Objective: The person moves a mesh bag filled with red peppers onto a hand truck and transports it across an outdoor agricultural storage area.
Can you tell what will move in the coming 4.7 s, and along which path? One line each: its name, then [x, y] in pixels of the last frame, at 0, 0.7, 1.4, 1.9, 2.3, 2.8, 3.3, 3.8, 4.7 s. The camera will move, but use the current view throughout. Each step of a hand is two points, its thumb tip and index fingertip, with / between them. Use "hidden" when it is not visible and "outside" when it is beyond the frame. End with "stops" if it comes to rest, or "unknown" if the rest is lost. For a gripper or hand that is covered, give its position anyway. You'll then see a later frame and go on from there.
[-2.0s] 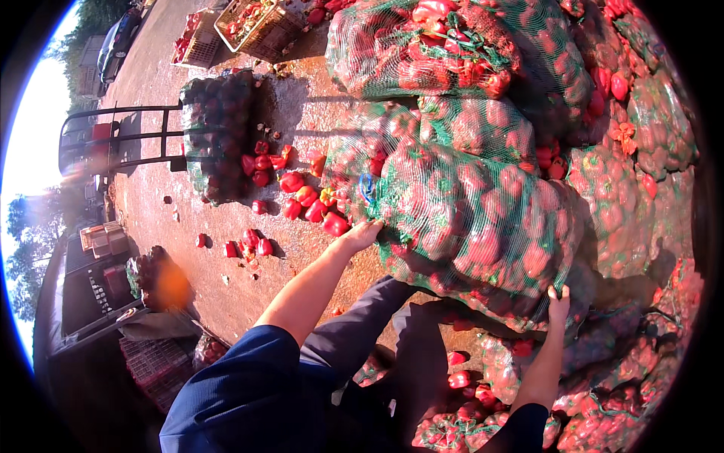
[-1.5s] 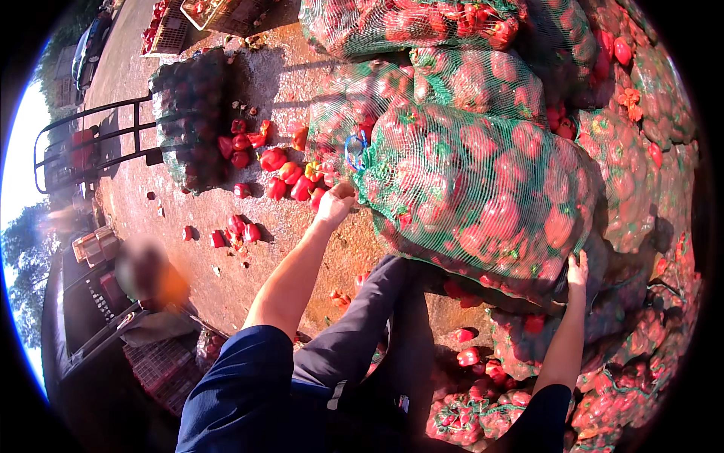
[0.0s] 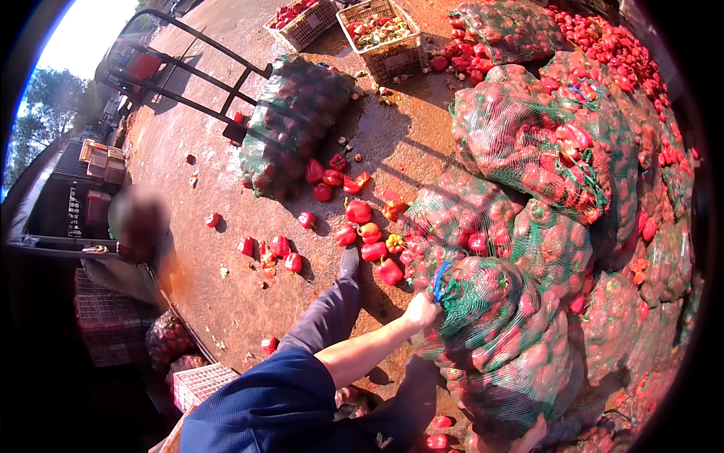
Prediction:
green mesh pepper bag with blue tie: [503, 345] [369, 210] [269, 96] stops
left hand: [438, 307]/[437, 305] [191, 191]/[194, 188] [252, 276]/[254, 275] [304, 246]/[308, 244] [398, 337]/[404, 322] [378, 317]/[382, 307] [368, 303]/[370, 299] [377, 318]/[383, 311] [438, 370]/[439, 359]
right hand: [537, 411]/[531, 418] [405, 172]/[415, 192] [421, 270]/[432, 253] [426, 420]/[431, 415] outside outside/[369, 450] outside/[392, 451] outside/[389, 451] outside

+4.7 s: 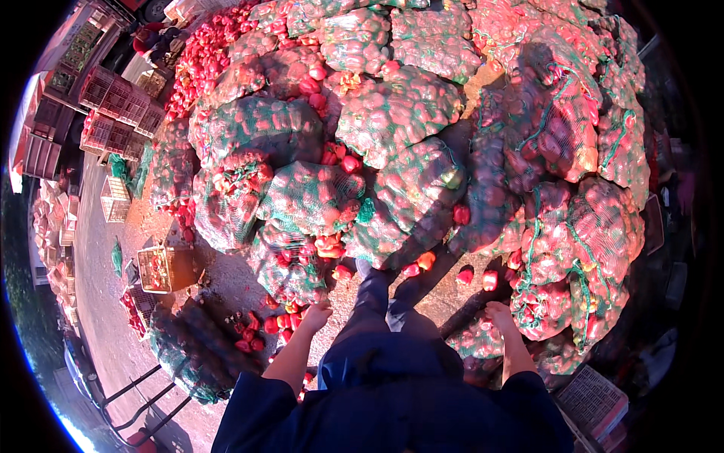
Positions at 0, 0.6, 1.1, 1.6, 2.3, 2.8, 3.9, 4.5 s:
green mesh bag of red peppers: [398, 113] [398, 113] [398, 113] [398, 113] [400, 116] [399, 117] [395, 127] [383, 188]
left hand: [332, 310]/[331, 306] [325, 294]/[325, 291] [351, 241]/[350, 239] [354, 155]/[352, 157] [351, 152]/[353, 156] [389, 158]/[388, 159] [387, 168]/[389, 170] [382, 292]/[386, 293]
right hand: [488, 311]/[488, 306] [473, 278]/[473, 276] [452, 212]/[457, 195] [447, 192]/[449, 171] [445, 193]/[446, 172] [448, 192]/[449, 170] [396, 169]/[395, 171] [394, 289]/[395, 283]

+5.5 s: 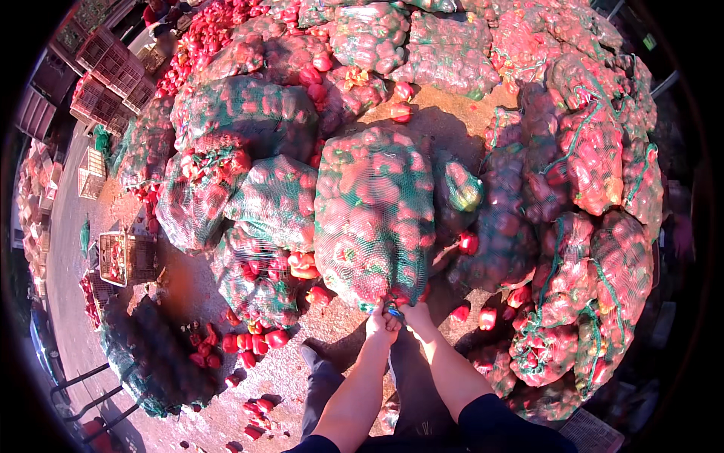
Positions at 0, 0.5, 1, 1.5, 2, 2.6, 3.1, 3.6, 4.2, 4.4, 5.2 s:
green mesh bag of red peppers: [374, 215] [352, 245] [344, 274] [352, 279] [351, 289] [361, 294] [359, 304] [326, 338] [126, 364] [96, 364] [131, 401]
left hand: [378, 299]/[384, 310] [327, 346]/[332, 355] [274, 357]/[280, 362] [294, 365]/[299, 369] [302, 368]/[307, 370] [311, 368]/[317, 369] [311, 368]/[317, 368] [298, 389]/[300, 389] outside outside outside
right hand: [400, 305]/[400, 307] [350, 358]/[350, 350] [294, 381]/[294, 375] [413, 238]/[423, 225] [417, 195]/[418, 194] [438, 209]/[436, 209] [447, 237]/[447, 243] [386, 283]/[390, 280] unknown

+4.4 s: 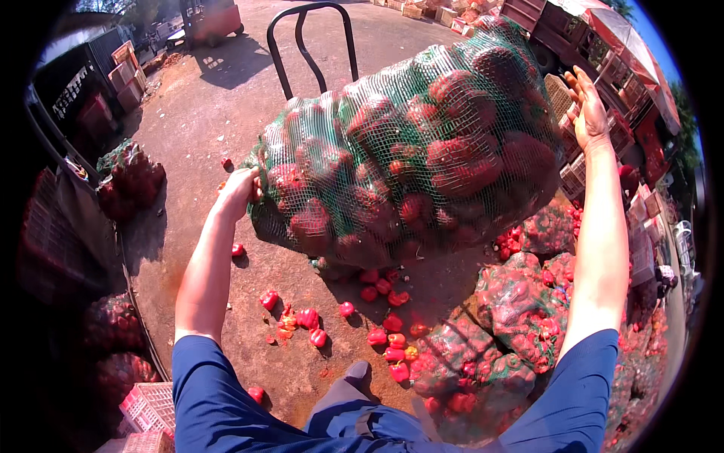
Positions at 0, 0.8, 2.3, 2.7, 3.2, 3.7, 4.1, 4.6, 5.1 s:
green mesh bag of red peppers: [402, 159] [324, 166] stops
black metal hand truck: [317, 68] [317, 68] [317, 68] [268, 61] [300, 78] [311, 79] [320, 97] [309, 100] [310, 81]
left hand: [255, 174]/[261, 179] [286, 449]/[291, 450] [209, 315]/[210, 318] [183, 266]/[186, 269] [176, 172]/[178, 175] [202, 138]/[204, 142] [229, 115]/[230, 118] [260, 95]/[262, 98] [298, 13]/[311, 7]
right hand: [578, 81]/[568, 72] [436, 391]/[436, 388] [279, 79]/[284, 76] [265, 38]/[275, 37] [269, 31]/[272, 31] [252, 37]/[266, 35] [257, 37]/[266, 36] [258, 36]/[263, 37] [262, 43]/[265, 42]

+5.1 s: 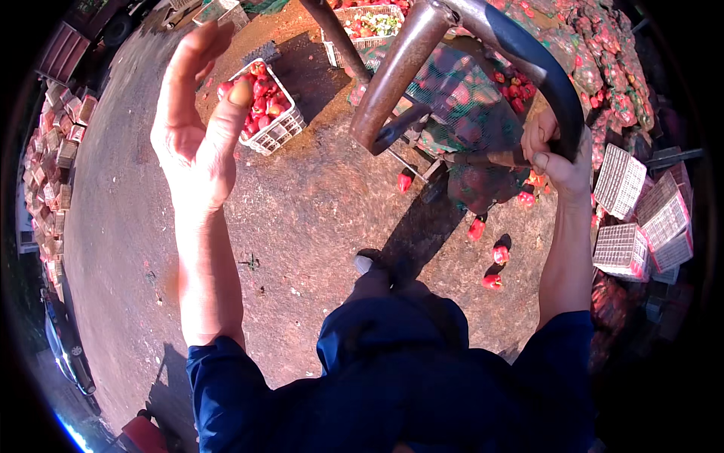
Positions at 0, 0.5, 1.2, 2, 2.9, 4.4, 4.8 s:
green mesh pepper bag with blue tie: [484, 176] [484, 176] [431, 250] [408, 209] [386, 265] [292, 265] [260, 265]
green mesh bag of red peppers: [447, 96] [447, 96] [384, 168] [349, 241] [338, 299] [335, 306] [327, 288]
black metal hand truck: [413, 113] [427, 163] [265, 376] [288, 391] [333, 439] [435, 416] [441, 388]
left hand: [250, 101]/[217, 47] outside/[400, 14] [222, 382]/[217, 368] [243, 416]/[242, 412] outside [467, 444]/[464, 436] [497, 420]/[493, 412]
right hand: [534, 155]/[542, 135] [505, 123]/[507, 96] [299, 395]/[298, 400] [300, 442]/[301, 440] outside/[375, 451] [500, 408]/[506, 393] [522, 373]/[526, 355]

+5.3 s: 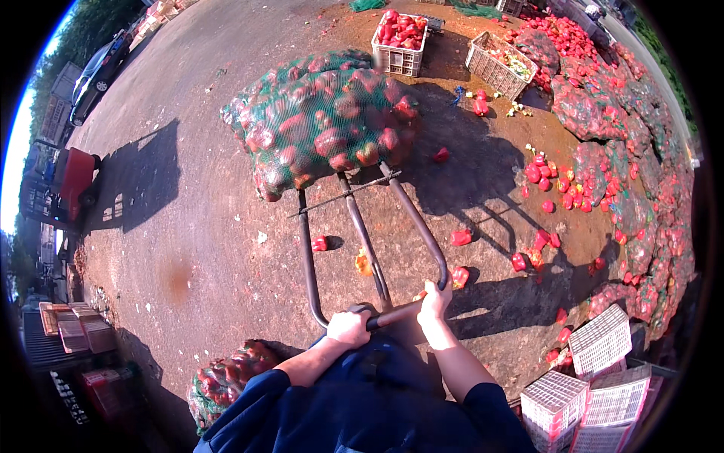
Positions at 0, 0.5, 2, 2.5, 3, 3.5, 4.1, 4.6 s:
green mesh pepper bag with blue tie: [300, 70] [279, 50] [222, 18] [203, 14] [179, 23] [166, 27] [147, 36] [136, 43]
green mesh bag of red peppers: [326, 127] [316, 89] [250, 28] [223, 20] [198, 26] [181, 28] [160, 36] [147, 43]
black metal hand truck: [348, 195] [352, 142] [275, 41] [241, 29] [215, 31] [194, 31] [172, 37] [157, 44]
left hand: [367, 330]/[365, 320] [407, 255]/[404, 250] [323, 59]/[320, 61] [271, 39]/[269, 40] [240, 32]/[238, 33] [212, 29]/[210, 30] [187, 33]/[185, 35] [170, 39]/[169, 40]
right hand: [428, 280]/[444, 267] [453, 205]/[459, 197] [340, 35]/[344, 33] [289, 21]/[293, 19] [257, 17]/[259, 15] [227, 17]/[228, 16] [197, 23]/[199, 22] [179, 30]/[181, 30]

